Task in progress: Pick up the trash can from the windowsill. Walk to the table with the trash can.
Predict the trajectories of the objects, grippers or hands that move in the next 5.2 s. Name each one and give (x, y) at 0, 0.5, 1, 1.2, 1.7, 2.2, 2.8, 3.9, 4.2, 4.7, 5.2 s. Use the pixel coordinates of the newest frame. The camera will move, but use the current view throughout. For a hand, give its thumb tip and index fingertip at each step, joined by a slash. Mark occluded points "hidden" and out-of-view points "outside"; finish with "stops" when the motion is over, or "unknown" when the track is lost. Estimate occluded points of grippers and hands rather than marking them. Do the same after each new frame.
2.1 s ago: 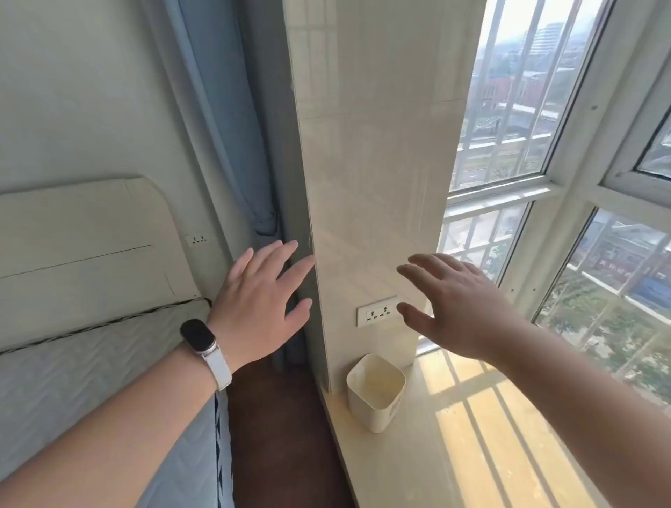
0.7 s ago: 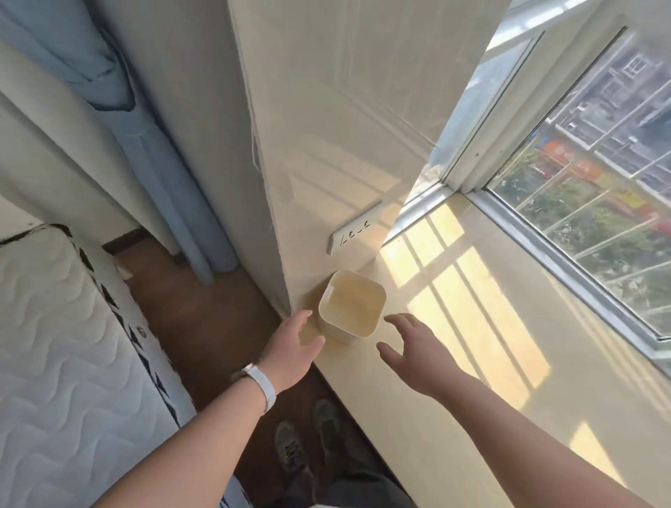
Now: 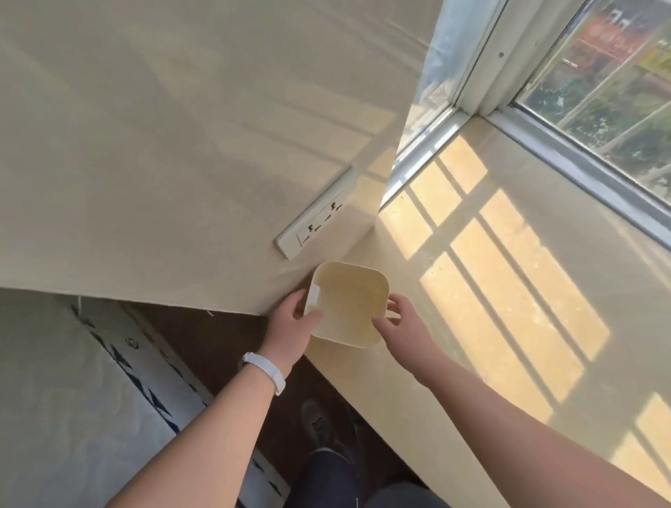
small cream trash can: (347, 304) (359, 334) (295, 380) (236, 427) outside outside outside hidden hidden hidden hidden
left hand: (321, 313)/(321, 294) (333, 357)/(329, 343) (254, 422)/(258, 408) (183, 484)/(191, 461) outside outside outside unknown
right hand: (374, 314)/(385, 293) (384, 330)/(385, 303) (332, 409)/(324, 348) (275, 480)/(252, 415) outside outside outside unknown

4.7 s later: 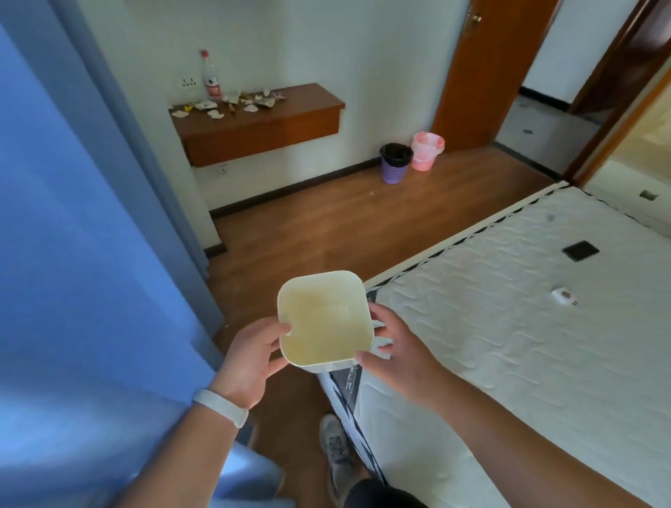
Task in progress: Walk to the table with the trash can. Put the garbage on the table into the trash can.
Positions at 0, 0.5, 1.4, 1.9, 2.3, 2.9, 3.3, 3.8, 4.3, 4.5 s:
small cream trash can: (325, 320) (281, 233) (256, 182) (231, 146) (245, 127) (277, 79) (268, 72) (247, 59) (245, 61) (255, 57)
left hand: (287, 327)/(296, 321) (251, 243)/(256, 243) (233, 189)/(238, 190) (209, 154)/(213, 156) (225, 137)/(229, 138) (260, 85)/(263, 88) (254, 74)/(256, 77) (234, 63)/(236, 63) (232, 64)/(233, 67) (242, 61)/(243, 63)
right hand: (355, 355)/(360, 307) (306, 248)/(308, 215) (270, 188)/(276, 168) (245, 155)/(248, 136) (258, 130)/(260, 118) (288, 84)/(290, 65) (279, 78)/(280, 61) (255, 61)/(258, 52) (257, 62)/(255, 54) (267, 58)/(263, 50)

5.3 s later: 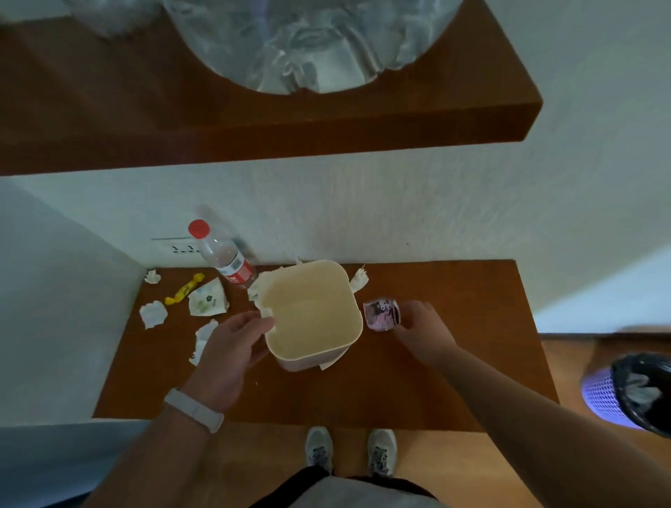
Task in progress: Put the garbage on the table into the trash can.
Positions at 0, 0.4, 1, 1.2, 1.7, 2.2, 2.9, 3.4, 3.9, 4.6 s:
small cream trash can: (310, 313) (305, 315) (300, 307) (302, 302) (298, 303) (275, 298) (262, 303) (263, 295) (259, 287) (213, 298)
pink and black wrapper: (381, 314) (379, 315) (380, 309) (388, 279) (322, 305) (286, 320) (273, 326) (274, 317) (273, 309) (222, 317)
twisted white tissue scrap: (359, 279) (359, 279) (359, 279) (359, 279) (358, 279) (357, 280) (360, 299) (356, 296) (297, 283) (252, 318)
left hand: (270, 318)/(277, 317) (265, 322)/(272, 319) (261, 309)/(266, 307) (264, 304)/(271, 303) (270, 307)/(274, 309) (241, 309)/(245, 309) (227, 315)/(231, 317) (227, 305)/(233, 306) (231, 291)/(234, 293) (179, 313)/(185, 314)
right hand: (395, 323)/(398, 308) (380, 319)/(389, 291) (391, 313)/(391, 316) (396, 288)/(397, 292) (329, 294)/(326, 290) (352, 277)/(353, 271) (359, 298)/(358, 291) (357, 294)/(355, 297) (294, 280)/(290, 275) (330, 300)/(321, 285)

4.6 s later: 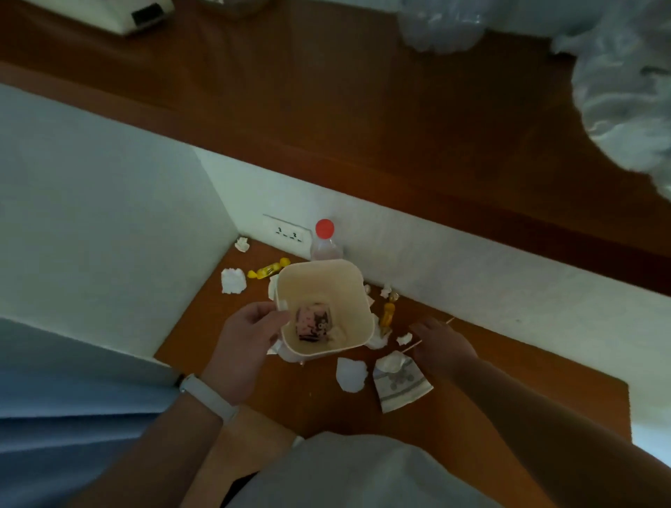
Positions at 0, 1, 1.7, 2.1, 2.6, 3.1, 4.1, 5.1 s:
small cream trash can: (323, 308) (329, 313) (322, 322) (289, 318) (261, 339) (284, 334) (283, 335) (306, 340)
pink and black wrapper: (312, 323) (316, 327) (307, 335) (277, 333) (252, 357) (272, 352) (270, 352) (287, 356)
twisted white tissue scrap: (337, 333) (339, 340) (329, 351) (301, 345) (280, 362) (300, 359) hidden hidden
tiny white paper scrap: (405, 338) (399, 308) (332, 333) (302, 328) (276, 347) (295, 342) hidden hidden
flat rounded white paper piece: (351, 374) (351, 374) (351, 374) (351, 374) (342, 378) (334, 319) (289, 344) (308, 349)
torn white paper piece: (377, 337) (377, 337) (377, 337) (377, 337) (377, 337) (375, 335) (369, 330) (347, 314)
left hand: (288, 310)/(291, 312) (295, 315)/(296, 316) (289, 315)/(290, 319) (254, 318)/(257, 320) (223, 347)/(226, 349) (249, 341)/(252, 340) (249, 342)/(250, 341) (274, 342)/(274, 344)
right hand: (414, 345)/(408, 323) (401, 314)/(398, 310) (366, 332)/(368, 319) (352, 373)/(351, 346) (350, 376)/(343, 370) (343, 317)/(339, 309) (367, 349)/(363, 326) (356, 321)/(346, 312)

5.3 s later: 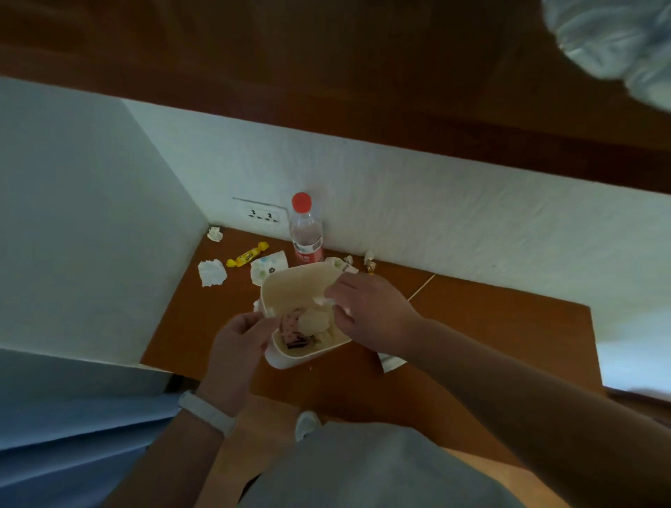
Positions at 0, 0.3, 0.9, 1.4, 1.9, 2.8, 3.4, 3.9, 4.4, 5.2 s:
small cream trash can: (306, 313) (304, 311) (283, 310) (286, 311) (301, 309) (284, 310) (278, 321) (300, 315) (318, 309) (295, 319)
pink and black wrapper: (292, 330) (286, 330) (269, 329) (271, 331) (285, 326) (259, 318) (251, 331) (275, 326) (292, 318) (268, 335)
flat rounded white paper piece: (313, 322) (307, 321) (290, 315) (292, 317) (307, 318) (272, 312) (271, 321) (295, 316) (315, 313) (287, 322)
torn white paper piece: (323, 301) (319, 336) (299, 336) (302, 337) (314, 338) (279, 336) (279, 349) (299, 342) (317, 336) (294, 348)
orange candy wrapper: (371, 268) (371, 268) (372, 289) (364, 294) (357, 275) (296, 314) (292, 320) (317, 319) (336, 313) (308, 320)
small crumpled paper wad: (369, 257) (369, 257) (369, 257) (369, 257) (369, 257) (369, 257) (370, 271) (371, 285) (349, 296) (301, 335)
left hand: (277, 318)/(277, 322) (272, 316)/(273, 317) (250, 325)/(250, 322) (250, 328)/(252, 324) (266, 318)/(268, 317) (254, 318)/(254, 321) (244, 340)/(245, 341) (266, 329)/(267, 330) (291, 316)/(290, 321) (261, 334)/(261, 337)
right hand: (336, 306)/(325, 296) (336, 317)/(329, 287) (384, 292)/(360, 279) (379, 294)/(370, 283) (365, 277)/(364, 272) (341, 285)/(342, 284) (374, 281)/(365, 268) (373, 287)/(365, 282) (345, 294)/(337, 287) (361, 273)/(345, 259)

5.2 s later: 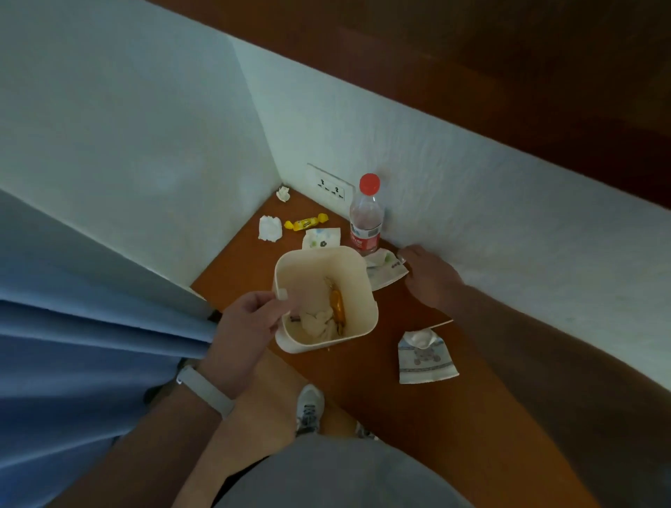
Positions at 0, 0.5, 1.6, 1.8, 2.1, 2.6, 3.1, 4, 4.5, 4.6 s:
small cream trash can: (325, 297) (324, 300) (340, 289) (356, 288) (387, 286) (386, 282) (373, 283) (391, 295) (379, 294) (370, 289)
pink and black wrapper: (295, 304) (296, 303) (311, 290) (332, 286) (361, 280) (360, 273) (346, 275) hidden hidden hidden
flat rounded white paper piece: (315, 297) (314, 300) (329, 287) (350, 286) (379, 281) (377, 278) (363, 278) (379, 290) (374, 286) (367, 285)
torn white paper piece: (315, 325) (315, 326) (324, 314) (343, 312) (368, 308) (366, 303) (353, 303) (370, 316) hidden hidden
orange candy wrapper: (337, 304) (335, 305) (350, 297) (371, 298) (399, 297) (396, 293) (382, 290) (400, 317) (393, 285) (386, 280)
small crumpled paper wad: (325, 315) (325, 316) (337, 306) (357, 306) (383, 303) (381, 298) (367, 298) (385, 311) hidden hidden
tiny white paper scrap: (403, 259) (399, 258) (410, 272) (403, 296) (397, 324) (393, 318) (381, 317) (399, 333) hidden hidden
flattened gray-patterned paper cup: (425, 357) (425, 357) (425, 357) (425, 357) (425, 357) (425, 357) (416, 359) (418, 301) (348, 320) (346, 318)
left hand: (289, 300)/(289, 303) (288, 307)/(289, 307) (306, 287)/(306, 290) (328, 283)/(326, 287) (356, 279)/(355, 280) (360, 269)/(353, 279) (340, 274)/(340, 277) (367, 285)/(362, 290) (345, 288)/(346, 285) (337, 286)/(338, 282)
right hand: (410, 275)/(399, 256) (414, 283)/(409, 270) (405, 275)/(400, 265) (399, 300)/(394, 285) (420, 325)/(419, 298) (440, 359)/(454, 335) (421, 355)/(438, 346) (431, 303)/(428, 295) (357, 326)/(366, 334) (366, 316)/(363, 314)

